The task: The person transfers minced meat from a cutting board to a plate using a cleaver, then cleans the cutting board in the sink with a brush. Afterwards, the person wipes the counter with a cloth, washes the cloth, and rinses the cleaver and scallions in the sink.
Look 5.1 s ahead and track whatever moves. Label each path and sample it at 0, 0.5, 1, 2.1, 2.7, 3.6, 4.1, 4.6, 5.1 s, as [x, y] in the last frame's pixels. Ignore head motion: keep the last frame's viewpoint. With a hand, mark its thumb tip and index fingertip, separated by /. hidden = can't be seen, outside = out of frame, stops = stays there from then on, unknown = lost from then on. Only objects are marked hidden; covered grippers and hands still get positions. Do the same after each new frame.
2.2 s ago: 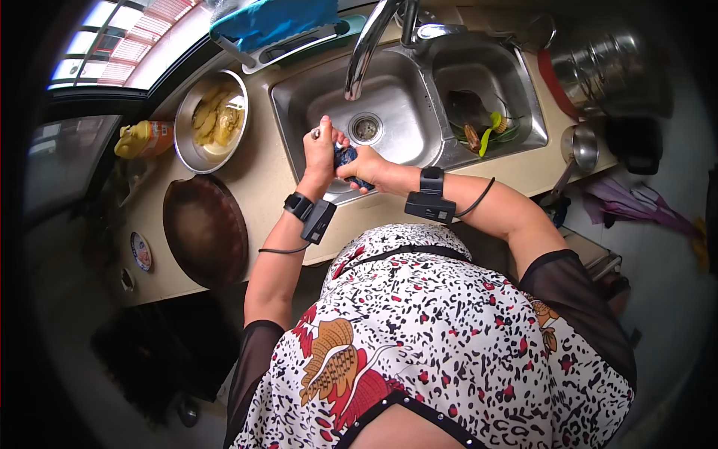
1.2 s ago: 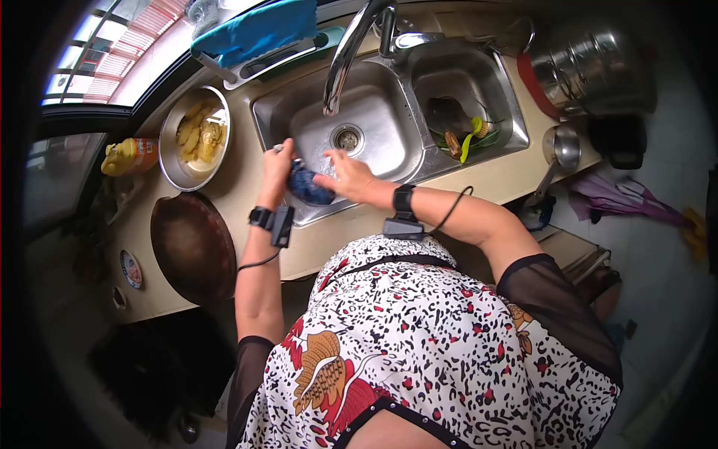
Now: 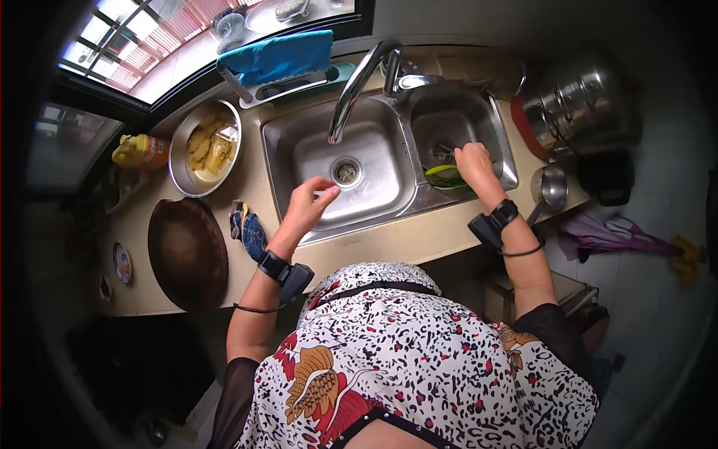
cleaver with wooden handle: [452, 139] [365, 160] [336, 157] [331, 177] [335, 175] [337, 174] [330, 178] [323, 185] [387, 169]
lime green brush: [441, 169] [441, 169] [441, 169] [436, 144] [461, 136] [346, 163] [380, 159] [374, 186] [403, 170]
left hand: [338, 191]/[333, 187] [363, 166]/[376, 172] [326, 155]/[331, 163] [312, 176]/[318, 183] [311, 179]/[320, 187] [323, 197]/[317, 187] [316, 199]/[310, 189] [310, 183]/[314, 193] [370, 177]/[377, 189]
right hand: [456, 152]/[464, 156] [365, 185]/[375, 179] [447, 63]/[434, 71] [437, 139]/[438, 147] [458, 142]/[467, 141] [367, 178]/[366, 176] [386, 175]/[387, 176] [379, 196]/[378, 192] [479, 128]/[486, 112]

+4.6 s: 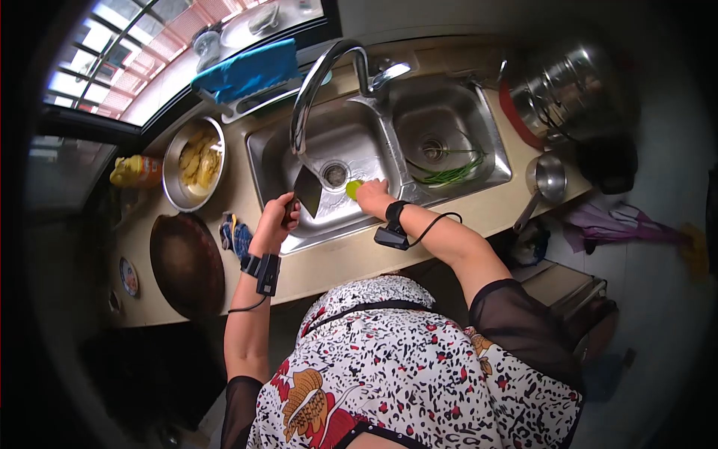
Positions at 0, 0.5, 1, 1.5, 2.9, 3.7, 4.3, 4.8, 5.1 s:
cleaver with wooden handle: [305, 193] [361, 172] [432, 142] [453, 129] hidden [455, 130] [374, 193] [344, 215] [324, 230]
lime green brush: [357, 190] [372, 178] stops
left hand: [290, 192]/[294, 201] [341, 183]/[350, 194] [414, 148]/[424, 162] [449, 147]/[438, 144] [482, 99]/[482, 104] [450, 163]/[453, 165] [338, 261]/[337, 264] [316, 290]/[310, 294] [311, 302]/[307, 305]
right hand: [365, 199]/[365, 196] [465, 122]/[471, 104] [486, 95]/[481, 77] [490, 117]/[484, 116] [506, 168]/[496, 169] [503, 131]/[497, 131] [481, 81]/[476, 85] [483, 103]/[479, 100] [411, 100]/[412, 64]

